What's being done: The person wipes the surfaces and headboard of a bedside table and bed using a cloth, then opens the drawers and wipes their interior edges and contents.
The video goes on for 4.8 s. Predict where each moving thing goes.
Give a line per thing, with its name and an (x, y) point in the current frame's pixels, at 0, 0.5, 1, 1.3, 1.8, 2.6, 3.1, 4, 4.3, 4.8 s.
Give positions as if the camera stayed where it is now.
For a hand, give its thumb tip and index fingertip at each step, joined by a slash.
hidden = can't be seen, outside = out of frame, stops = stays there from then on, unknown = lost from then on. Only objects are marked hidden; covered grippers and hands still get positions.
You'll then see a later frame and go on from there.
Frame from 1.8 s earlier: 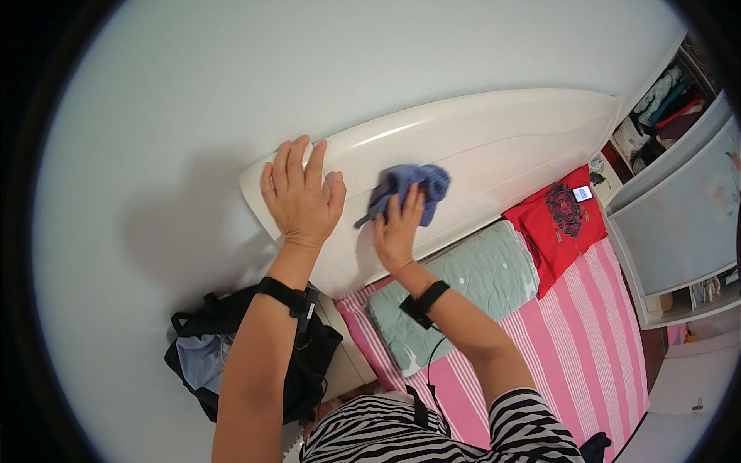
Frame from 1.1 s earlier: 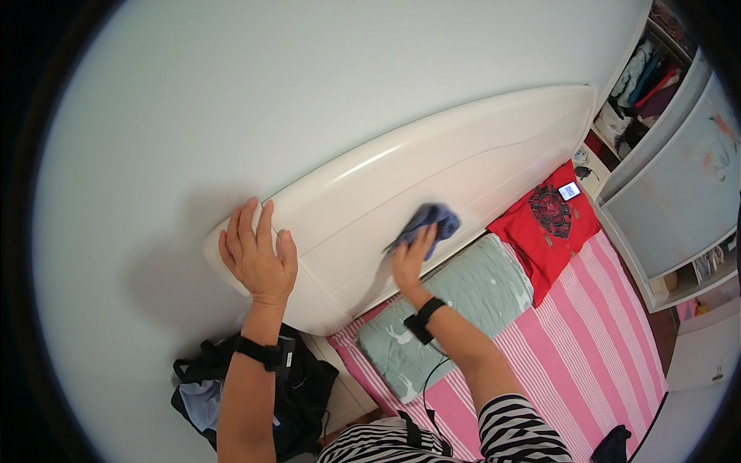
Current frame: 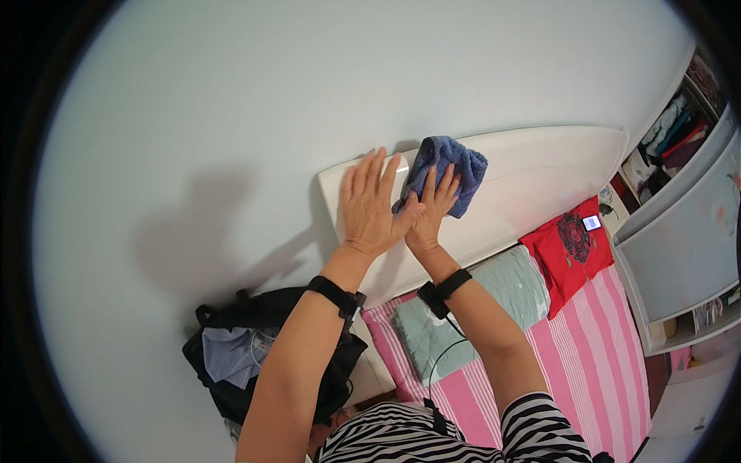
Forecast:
blue cleaning cloth: (446, 174) (366, 218) (377, 216) (373, 182) (391, 298) (352, 279) (281, 205) (369, 311) (352, 284) (363, 311)
left hand: (414, 201)/(392, 157) (304, 286)/(300, 263) (306, 316)/(308, 297) (322, 317)/(322, 298) (336, 323)/(333, 306) (328, 346)/(319, 326) (338, 377)/(332, 356) (365, 391)/(363, 378) (378, 400)/(375, 389) (370, 415)/(368, 405)
right hand: (409, 195)/(430, 165) (347, 247)/(338, 223) (351, 244)/(357, 216) (346, 216)/(357, 181) (389, 294)/(401, 288) (360, 287)/(360, 281) (317, 227)/(298, 219) (366, 332)/(366, 328) (346, 304)/(342, 295) (359, 334)/(351, 326)

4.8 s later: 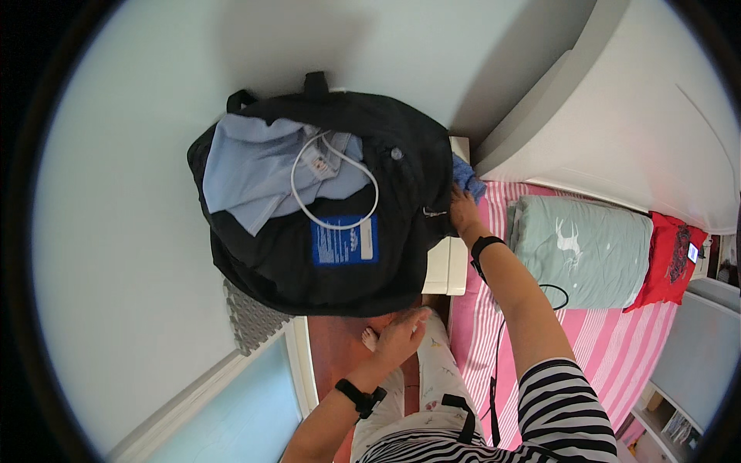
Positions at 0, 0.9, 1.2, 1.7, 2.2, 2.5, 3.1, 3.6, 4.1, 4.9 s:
blue cleaning cloth: (467, 178) (372, 281) (330, 267) (439, 273) (369, 330) (270, 295) (350, 262) (326, 283) (290, 260) (364, 309)
left hand: (422, 327)/(426, 311) (331, 360)/(330, 349) (328, 369)/(327, 359) (326, 352)/(325, 341) (319, 350)/(319, 338) (298, 373)/(297, 364) (302, 373)/(301, 364) (323, 384)/(324, 375) (333, 373)/(332, 364) (302, 375)/(302, 366)
right hand: (449, 204)/(442, 190) (377, 289)/(375, 275) (331, 279)/(320, 268) (432, 285)/(423, 271) (365, 329)/(360, 319) (283, 309)/(275, 301) (369, 280)/(361, 268) (341, 298)/(331, 288) (303, 279)/(292, 269) (369, 324)/(365, 315)

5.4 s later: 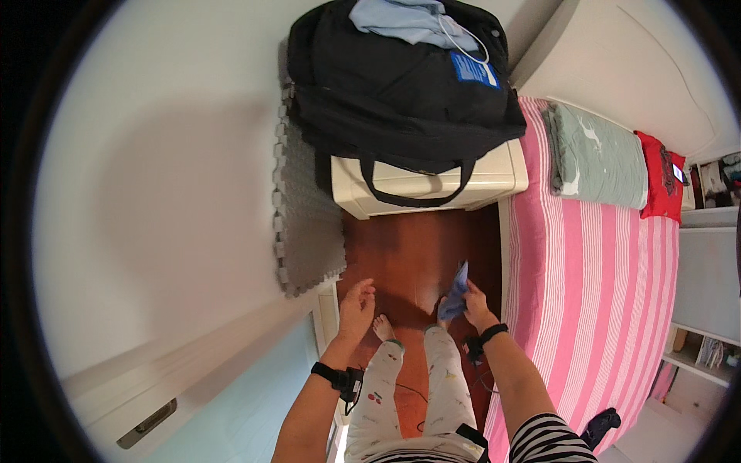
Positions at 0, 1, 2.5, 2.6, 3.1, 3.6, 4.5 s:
blue cleaning cloth: (456, 293) (351, 218) (366, 220) (381, 219) (442, 216) (357, 220) (459, 260)
left hand: (368, 296)/(368, 281) (347, 277)/(342, 260) (364, 267)/(358, 254) (364, 273)/(359, 259) (371, 263)/(366, 249) (362, 283)/(357, 270) (418, 230)/(421, 215)
right hand: (462, 294)/(461, 278) (369, 207)/(365, 200) (377, 212)/(375, 208) (389, 212)/(386, 208) (445, 218)/(448, 211) (365, 216)/(361, 211) (465, 258)/(464, 247)

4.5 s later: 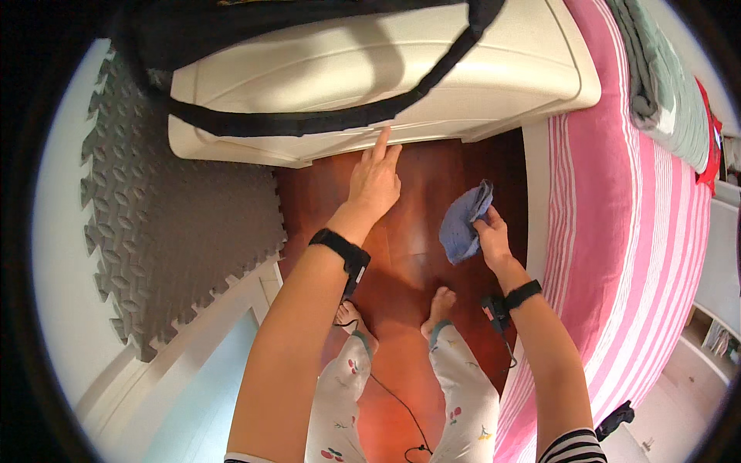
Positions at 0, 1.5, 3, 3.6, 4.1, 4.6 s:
blue cleaning cloth: (465, 222) (408, 201) (463, 265) (288, 172) (319, 276) (373, 283)
cream drawer with dark folded clothes: (382, 141) (390, 197) (411, 246) (420, 257) stops
left hand: (392, 176)/(395, 148) (345, 224)/(339, 204) (367, 283)/(368, 267) (272, 247)/(271, 236) (272, 249)/(276, 234) (308, 278)/(325, 254)
right hand: (475, 220)/(473, 201) (408, 228)/(393, 208) (471, 269)/(470, 261) (297, 186)/(291, 177) (317, 279)/(310, 271) (378, 290)/(369, 276)

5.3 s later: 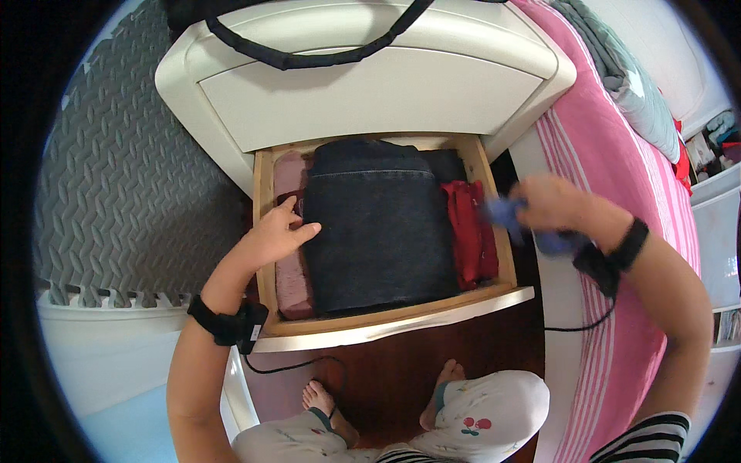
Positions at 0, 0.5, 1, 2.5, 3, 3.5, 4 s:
blue cleaning cloth: (527, 225) (499, 215) (506, 299) (470, 178) (455, 196) (465, 193) (523, 181)
cream drawer with dark folded clothes: (399, 326) (399, 326) (397, 321) (364, 182) (369, 162) (374, 166) (374, 166)
cream drawer with toiletries and khaki garment: (370, 93) (370, 93) (370, 93) (370, 93) (370, 93) (372, 97) (378, 117)
left hand: (318, 229)/(292, 196) (325, 239)/(306, 197) (365, 347)/(388, 310) (370, 193)/(358, 182) (374, 175)/(356, 153) (374, 154)/(363, 138) (384, 174)/(373, 153)
right hand: (523, 220)/(516, 210) (503, 228)/(501, 205) (515, 283)/(491, 288) (478, 183)/(469, 162) (467, 202)/(463, 182) (475, 197)/(472, 178) (542, 187)/(536, 166)

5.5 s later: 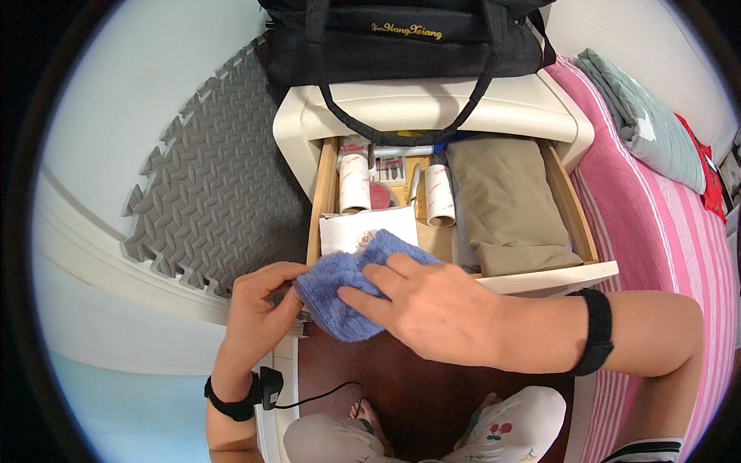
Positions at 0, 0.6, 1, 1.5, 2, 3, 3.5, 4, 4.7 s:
blue cleaning cloth: (357, 284) (602, 172) (574, 209) (504, 252) (497, 311) (508, 318) (513, 311) (511, 311) (502, 313)
small white box: (368, 229) (368, 229) (368, 229) (368, 229) (379, 248) (401, 258) (424, 227) (405, 250) (367, 268)
white lint roll with red print: (354, 184) (354, 184) (354, 184) (354, 184) (354, 184) (354, 184) (379, 172) (413, 185) (413, 185)
left hand: (305, 288)/(310, 274) (344, 310)/(342, 279) (380, 335)/(386, 296) (339, 292)/(349, 251) (343, 291)/(361, 235) (400, 272)/(418, 209) (392, 251)/(390, 189) (359, 285)/(378, 214) (320, 246)/(338, 233)
right hand: (400, 316)/(368, 290) (627, 187)/(606, 159) (589, 210)/(567, 190) (594, 260)/(556, 241) (529, 343)/(500, 331) (552, 340)/(525, 331) (557, 335)/(532, 324) (552, 334)/(528, 323) (549, 335)/(523, 324)

